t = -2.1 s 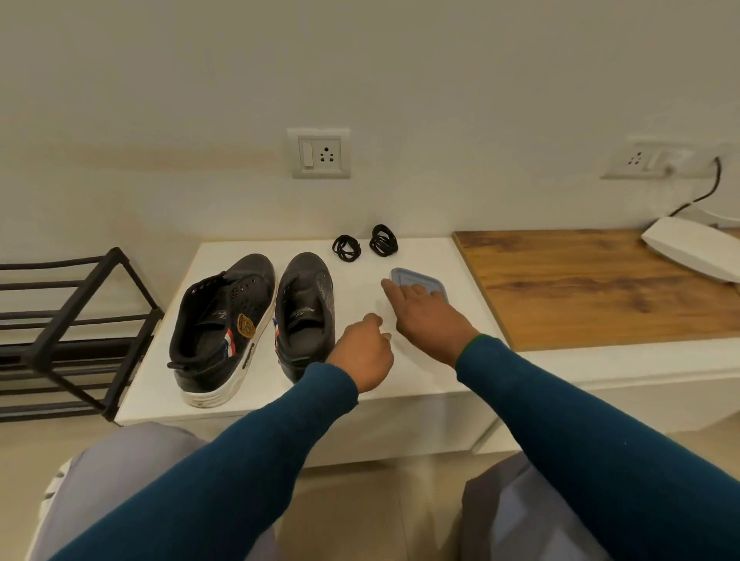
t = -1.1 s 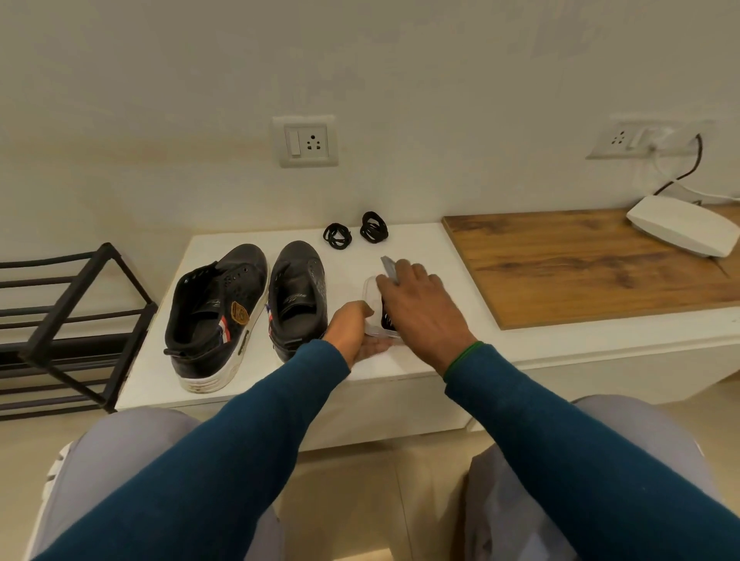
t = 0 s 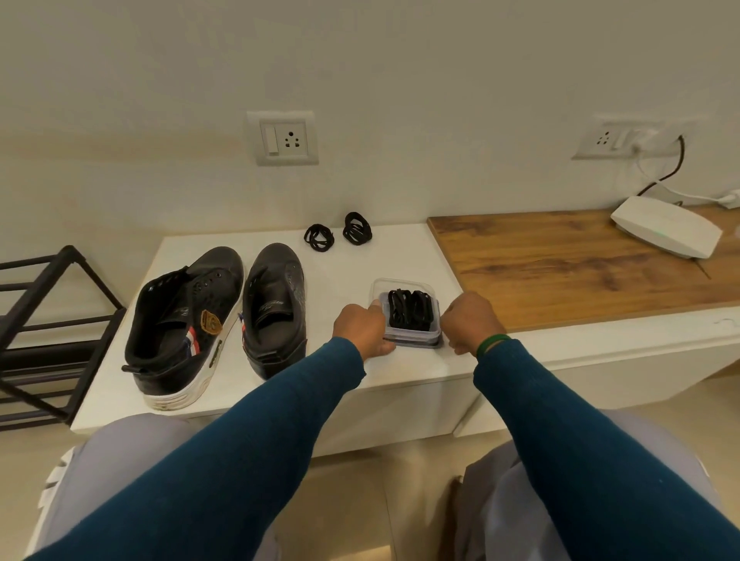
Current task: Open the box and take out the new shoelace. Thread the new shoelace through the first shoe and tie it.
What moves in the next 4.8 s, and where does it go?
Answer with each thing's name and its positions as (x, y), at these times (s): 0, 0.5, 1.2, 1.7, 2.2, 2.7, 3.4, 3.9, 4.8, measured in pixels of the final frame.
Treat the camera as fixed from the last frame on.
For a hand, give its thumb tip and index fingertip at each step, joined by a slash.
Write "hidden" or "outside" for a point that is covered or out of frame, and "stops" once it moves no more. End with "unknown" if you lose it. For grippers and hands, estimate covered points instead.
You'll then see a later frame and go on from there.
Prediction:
new black shoelace: (400, 309) (397, 302) (416, 273) (377, 252) (350, 279) (336, 306) (341, 286) (364, 327) (353, 329)
black sneaker with white sole: (275, 308) (275, 308) (275, 308) (275, 308) (275, 308) (275, 308) (270, 319) (273, 339) (277, 339)
left hand: (384, 317)/(380, 327) (392, 335)/(392, 337) (385, 319)/(386, 329) (376, 306)/(356, 292) (302, 247)/(311, 248) (292, 251)/(283, 244) (252, 298)/(265, 276) (270, 278)/(281, 279) (292, 282)/(298, 280)
right hand: (448, 318)/(447, 320) (406, 303)/(412, 304) (419, 264)/(426, 270) (380, 250)/(381, 255) (364, 281)/(380, 270) (311, 235)/(305, 245) (319, 218)/(318, 225) (324, 280)/(322, 284) (307, 281)/(307, 286)

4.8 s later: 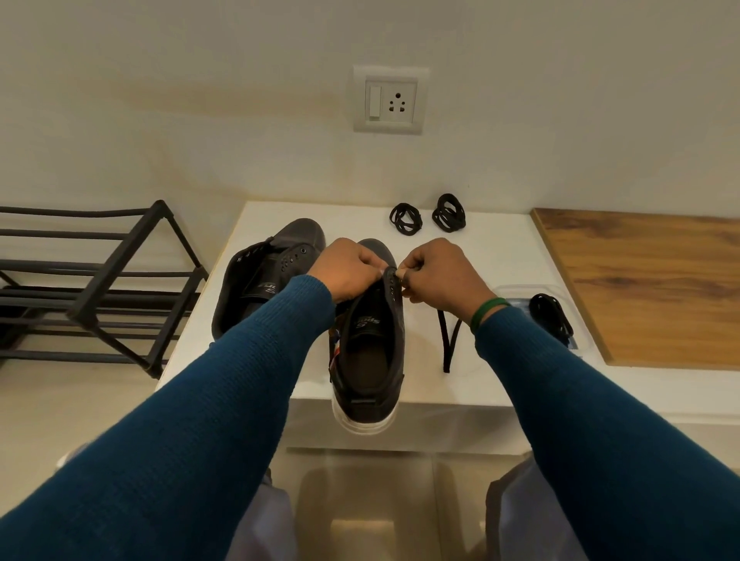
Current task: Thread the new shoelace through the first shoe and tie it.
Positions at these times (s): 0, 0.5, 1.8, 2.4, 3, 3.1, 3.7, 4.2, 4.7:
new black shoelace: (447, 333) (444, 345) (456, 282) (452, 286) (450, 282) (451, 282) (347, 275) (332, 251) (353, 251)
left hand: (384, 270)/(391, 269) (371, 268)/(374, 277) (332, 272)/(331, 276) (332, 265)/(338, 269) (301, 184)/(317, 180) (330, 229)/(342, 228) (344, 235)/(341, 256) (315, 175)/(320, 192) (337, 211)/(335, 230)
right hand: (400, 271)/(398, 276) (377, 256)/(386, 278) (367, 266)/(363, 266) (348, 269)/(352, 261) (337, 261)/(344, 271) (340, 263)/(344, 272) (357, 268)/(349, 277) (362, 269)/(348, 274) (364, 272)/(352, 270)

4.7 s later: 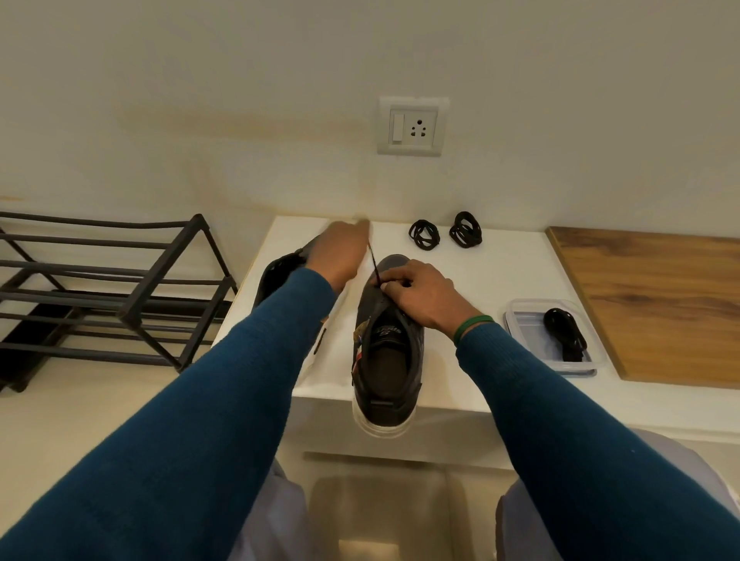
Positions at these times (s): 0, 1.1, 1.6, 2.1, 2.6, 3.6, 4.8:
new black shoelace: (375, 264) (439, 347) (439, 347) (442, 345) (438, 315) (436, 314) (443, 345)
left hand: (363, 226)/(360, 243) (369, 279)/(366, 277) (384, 271)/(367, 265) (379, 255)/(350, 275) (336, 276)/(341, 278) (300, 228)/(331, 196) (421, 314)/(404, 282)
right hand: (385, 283)/(374, 281) (389, 278)/(386, 271) (386, 292)/(378, 274) (385, 286)/(384, 284) (424, 246)/(421, 261) (448, 268)/(441, 265) (421, 292)/(422, 299)

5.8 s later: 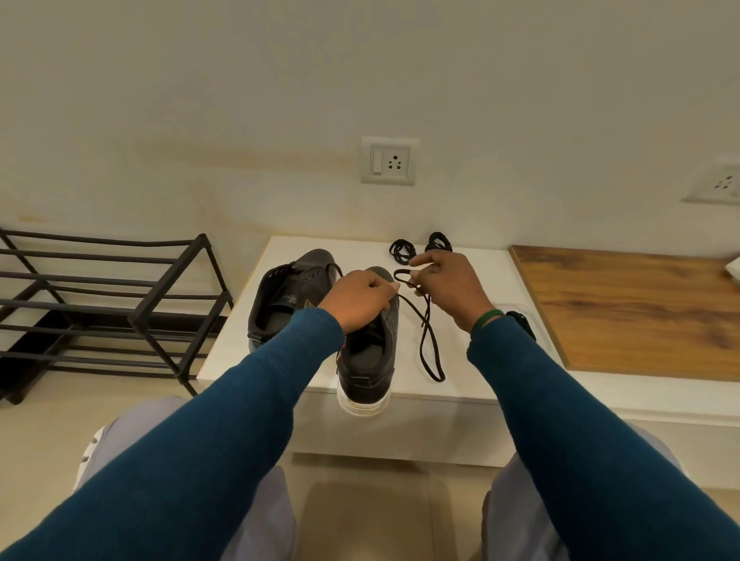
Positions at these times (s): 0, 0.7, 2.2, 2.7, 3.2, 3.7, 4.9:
new black shoelace: (427, 330) (418, 318) outside (348, 217) (425, 301) (411, 299) (420, 324)
left hand: (398, 276)/(397, 294) (342, 271)/(365, 259) outside (354, 114)/(354, 117) (359, 264)/(362, 262) (360, 265)/(363, 263) (387, 292)/(378, 300)
right hand: (421, 274)/(412, 267) (448, 244)/(439, 245) outside (421, 171)/(419, 178) (442, 307)/(454, 300) (416, 289)/(397, 280) (399, 296)/(405, 308)

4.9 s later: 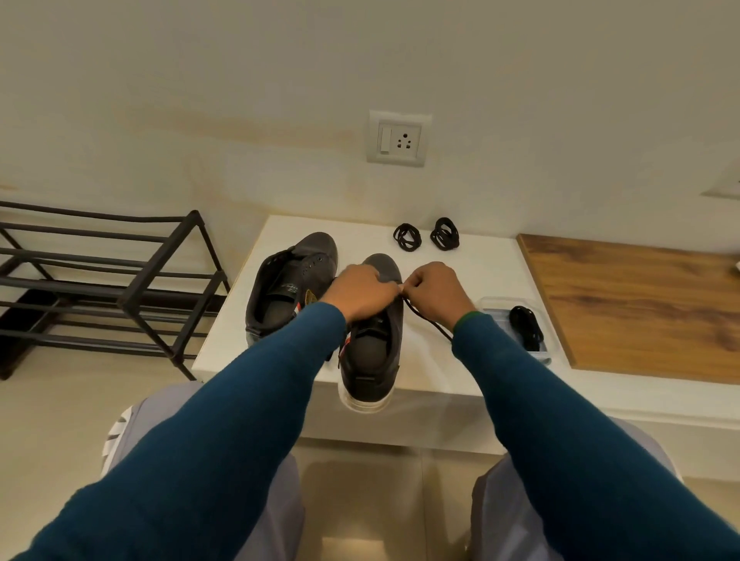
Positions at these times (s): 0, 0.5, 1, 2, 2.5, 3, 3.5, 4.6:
new black shoelace: (425, 318) (430, 314) (431, 312) outside outside outside outside (452, 286)
black sneaker with white sole: (371, 335) (372, 334) (386, 238) stops
left hand: (393, 285)/(383, 292) (386, 293)/(380, 293) (341, 236)/(352, 228) outside outside unknown
right hand: (405, 288)/(410, 301) (417, 255)/(416, 272) (439, 242)/(433, 248) outside outside outside unknown

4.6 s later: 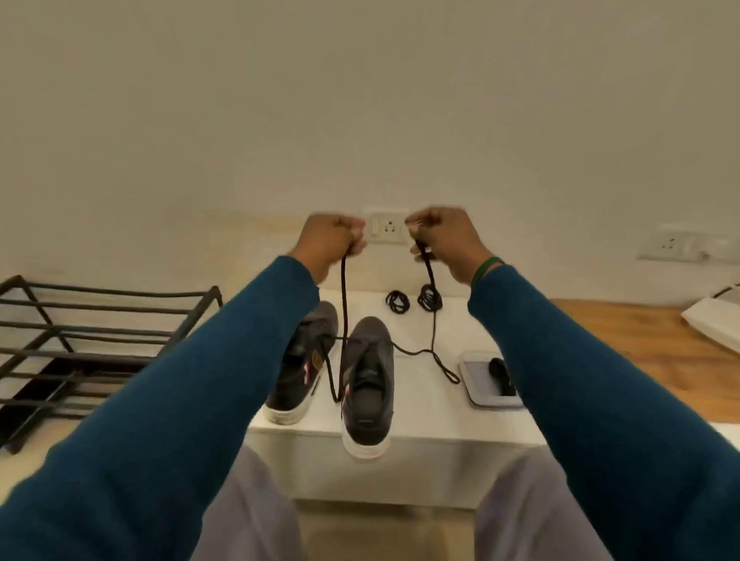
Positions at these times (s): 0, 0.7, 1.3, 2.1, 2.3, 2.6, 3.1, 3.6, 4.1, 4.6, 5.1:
new black shoelace: (430, 341) (419, 386) (336, 393) (395, 348) (388, 346) (414, 344) (421, 321) (411, 331) (421, 367) (408, 390) (416, 386)
left hand: (351, 246)/(360, 241) (366, 333)/(375, 331) (371, 339)/(378, 333) (380, 344)/(382, 328) (378, 342)/(389, 336) (375, 340)/(389, 338) (376, 343)/(387, 338) (377, 345)/(385, 340) (377, 344)/(386, 340) (377, 343)/(384, 341) (372, 348)/(365, 351)
right hand: (417, 240)/(410, 237) (397, 339)/(400, 347) (366, 366)/(378, 370) (396, 346)/(387, 352) (389, 345)/(388, 350) (430, 294)/(427, 299) (471, 267)/(462, 269) (431, 295)/(426, 302) (396, 342)/(399, 347) (401, 366)/(408, 377) (416, 346)/(418, 350)

